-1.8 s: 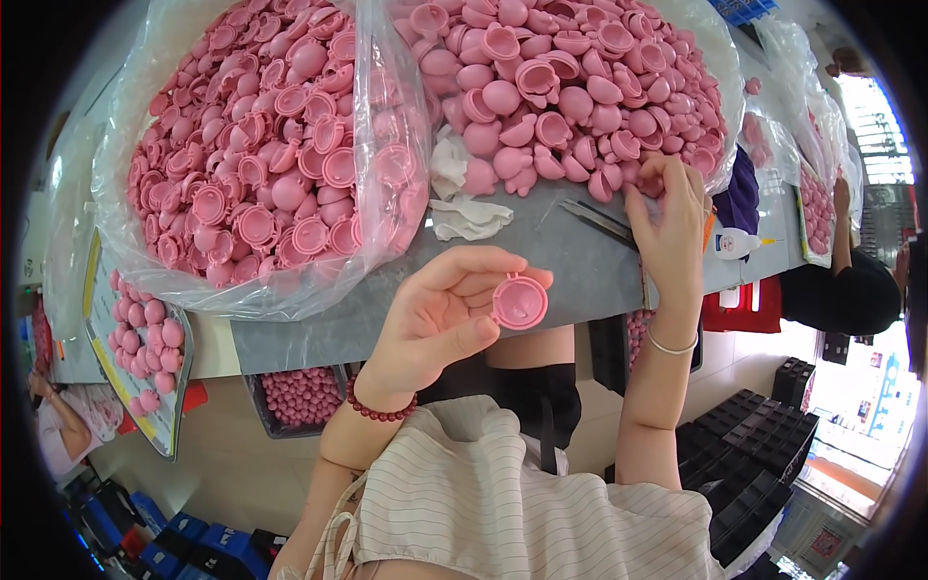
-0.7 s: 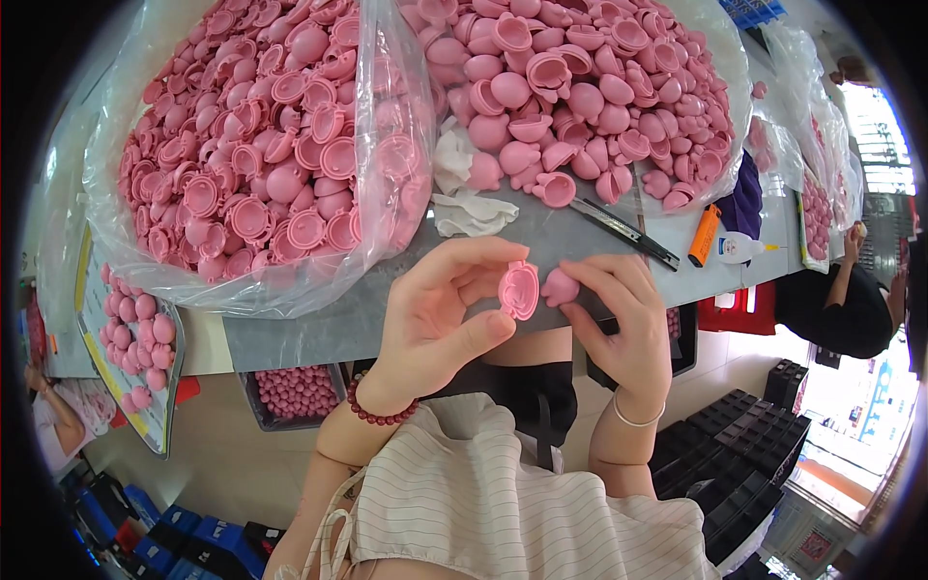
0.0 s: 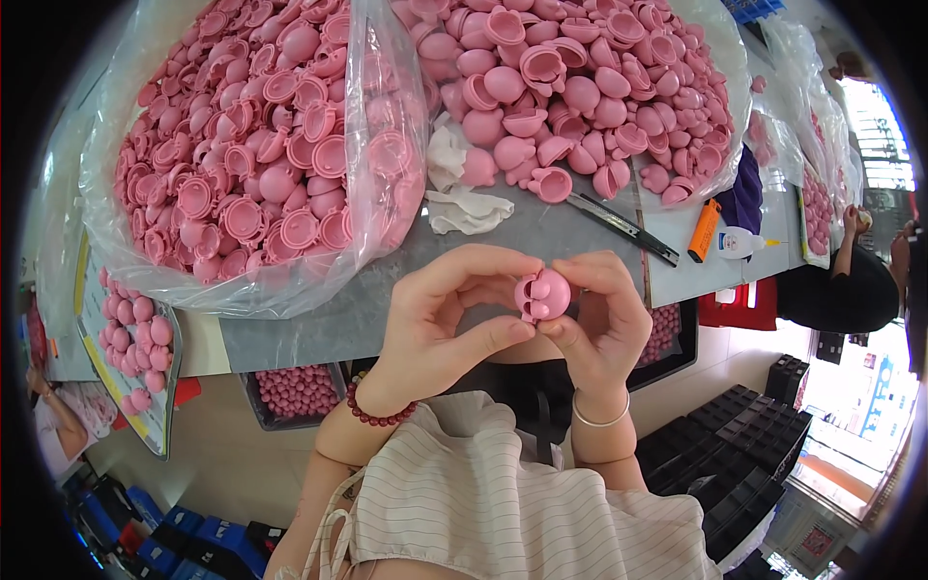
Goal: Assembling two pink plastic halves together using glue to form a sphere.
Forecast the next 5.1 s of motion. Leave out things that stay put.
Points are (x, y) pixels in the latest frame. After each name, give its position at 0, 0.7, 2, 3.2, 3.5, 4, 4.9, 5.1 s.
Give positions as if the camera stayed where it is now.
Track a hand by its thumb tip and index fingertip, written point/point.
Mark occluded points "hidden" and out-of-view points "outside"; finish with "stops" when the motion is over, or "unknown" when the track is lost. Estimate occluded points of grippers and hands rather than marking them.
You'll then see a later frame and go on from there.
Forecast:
pink plastic half shell: (528, 294) (512, 304) (472, 294) hidden hidden hidden hidden hidden
pink plastic half shell: (550, 294) (520, 314) (477, 300) hidden hidden hidden hidden hidden
pink plastic half shell: hidden hidden hidden hidden (228, 231) (561, 291) (517, 296) (515, 272)
white glue bottle with yellow nozzle: (740, 242) (740, 242) (740, 242) (740, 242) (740, 242) (740, 242) (728, 258) (663, 248)
left hand: (526, 329)/(529, 261) (522, 349)/(522, 269) (462, 337)/(473, 257) (211, 257)/(197, 247) (236, 250)/(221, 243) (563, 321)/(568, 268) (502, 324)/(505, 247) (505, 308)/(504, 236)
right hand: (530, 333)/(558, 266) (557, 325)/(594, 275) (568, 303)/(567, 259) (581, 286)/(566, 259) (586, 281)/(569, 258) (563, 298)/(572, 265) (733, 265)/(729, 213) (697, 279)/(655, 200)

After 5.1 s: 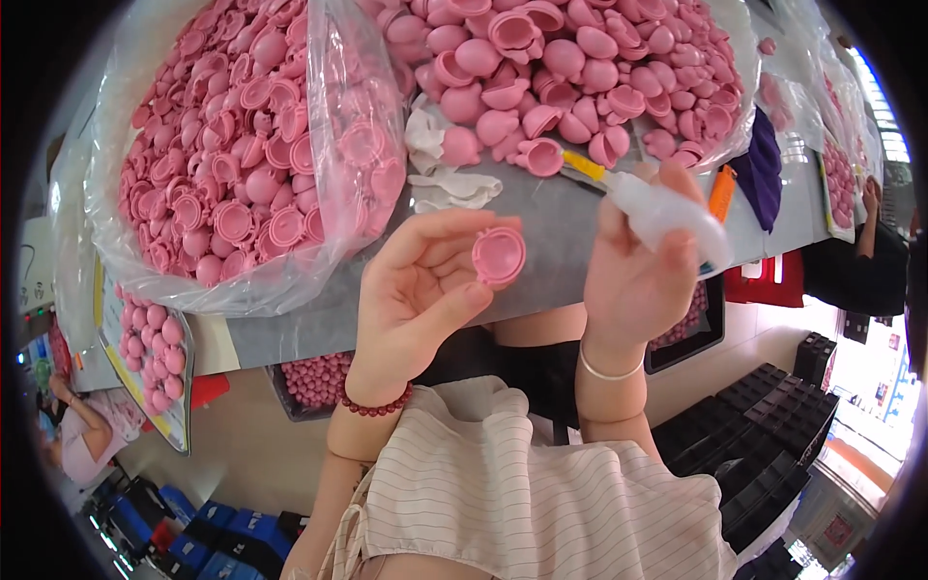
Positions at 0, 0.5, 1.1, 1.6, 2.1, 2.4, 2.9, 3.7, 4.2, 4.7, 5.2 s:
pink plastic half shell: (499, 254) (501, 255) (503, 255) (504, 258) (506, 260) (502, 258) (480, 248) (485, 268) (486, 263) (486, 259) (494, 267)
pink plastic half shell: hidden hidden hidden hidden hidden hidden hidden hidden (607, 148) (585, 210) hidden
white glue bottle with yellow nozzle: (664, 217) (631, 273) (620, 276) (628, 270) (635, 265) (639, 261) (634, 273) (774, 226) (763, 212) stops
right hand: (702, 253)/(652, 165) (673, 287)/(585, 222) (659, 297)/(579, 230) (665, 296)/(584, 220) (676, 277)/(595, 212) (676, 271)/(603, 206) (668, 283)/(595, 220) (765, 224)/(790, 223) (638, 160)/(633, 127) (615, 209)/(593, 185) (688, 142)/(687, 102)

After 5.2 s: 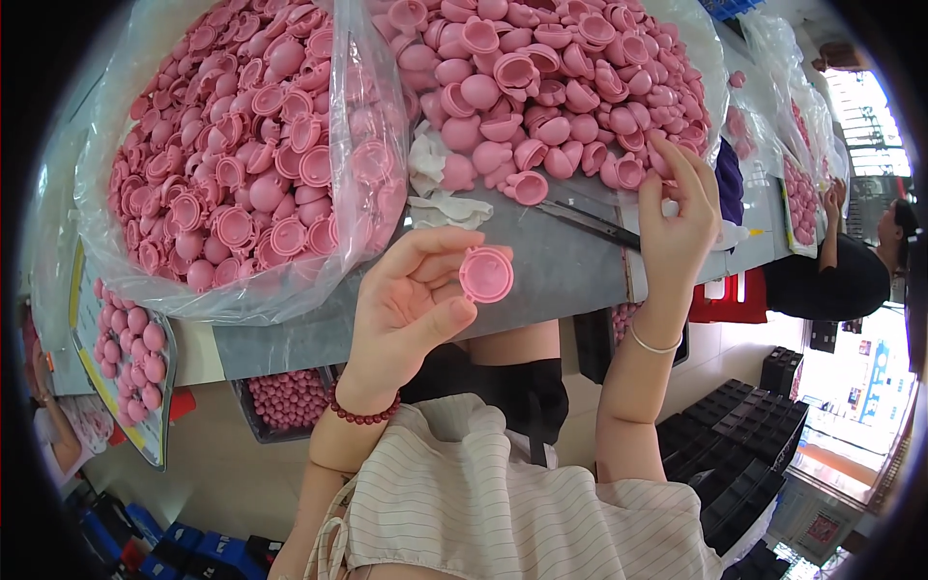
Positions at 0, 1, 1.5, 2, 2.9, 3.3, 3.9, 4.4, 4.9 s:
pink plastic half shell: (493, 283) (506, 297) (513, 308) (507, 300) (440, 344) (427, 342) (143, 347) hidden hidden
pink plastic half shell: (660, 159) (524, 299) (528, 312) (514, 313) (446, 350) (433, 346) (146, 349) hidden hidden
right hand: (662, 175)/(663, 141) (516, 323)/(541, 294) (520, 328)/(550, 309) (535, 328)/(547, 331) (572, 257)/(552, 243) (550, 253)/(535, 242) (553, 260)/(538, 252) (555, 262)/(540, 256) (546, 259)/(534, 256)

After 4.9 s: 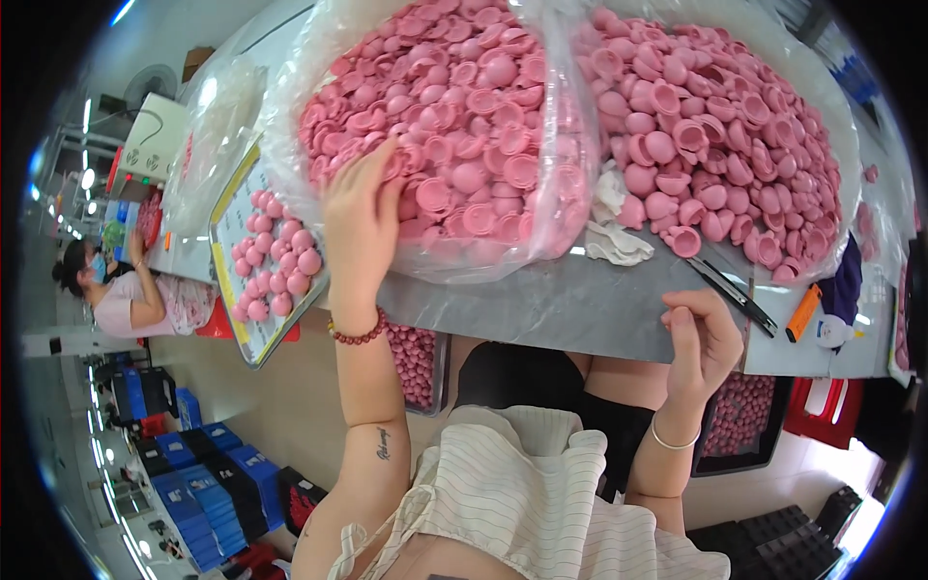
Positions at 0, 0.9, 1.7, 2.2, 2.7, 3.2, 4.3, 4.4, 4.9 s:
pink plastic half shell: hidden (627, 301) (637, 294) (643, 308) (643, 310) (645, 311) (636, 300) (634, 298) (632, 293)
white glue bottle with yellow nozzle: (832, 332) (832, 332) (727, 348) (728, 338) (724, 336) (727, 336) (733, 344) (731, 344) (716, 359)
left hand: (397, 179)/(392, 146) (627, 320)/(633, 272) (624, 319)/(633, 262) (630, 331)/(643, 279) (630, 331)/(644, 279) (630, 332)/(646, 282) (626, 324)/(635, 273) (625, 323)/(631, 271) (624, 321)/(622, 269)
right hand: (684, 307)/(675, 301) (846, 373)/(848, 367) (764, 354)/(720, 289) (766, 342)/(707, 293) (756, 336)/(705, 296) (758, 343)/(710, 288) (760, 346)/(724, 293) (756, 344)/(723, 291) (732, 367)/(699, 307)

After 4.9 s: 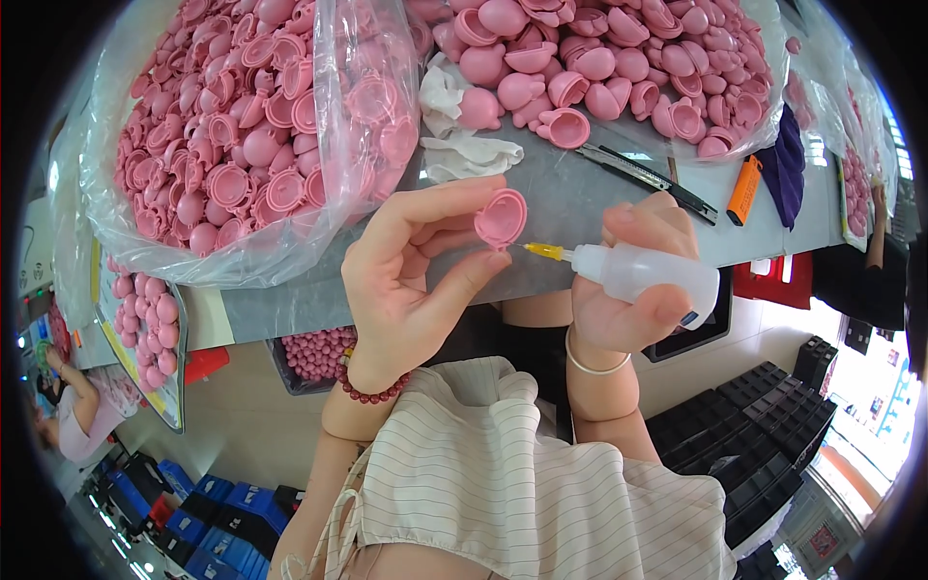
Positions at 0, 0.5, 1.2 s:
pink plastic half shell: (500, 217) (501, 220) (498, 263)
white glue bottle with yellow nozzle: (647, 278) (659, 266) (784, 218)
left hand: (502, 258)/(476, 191) (495, 257)/(484, 182) (477, 284)/(502, 203)
right hand: (677, 306)/(604, 215) (692, 292)/(624, 194) (776, 215)/(802, 217)

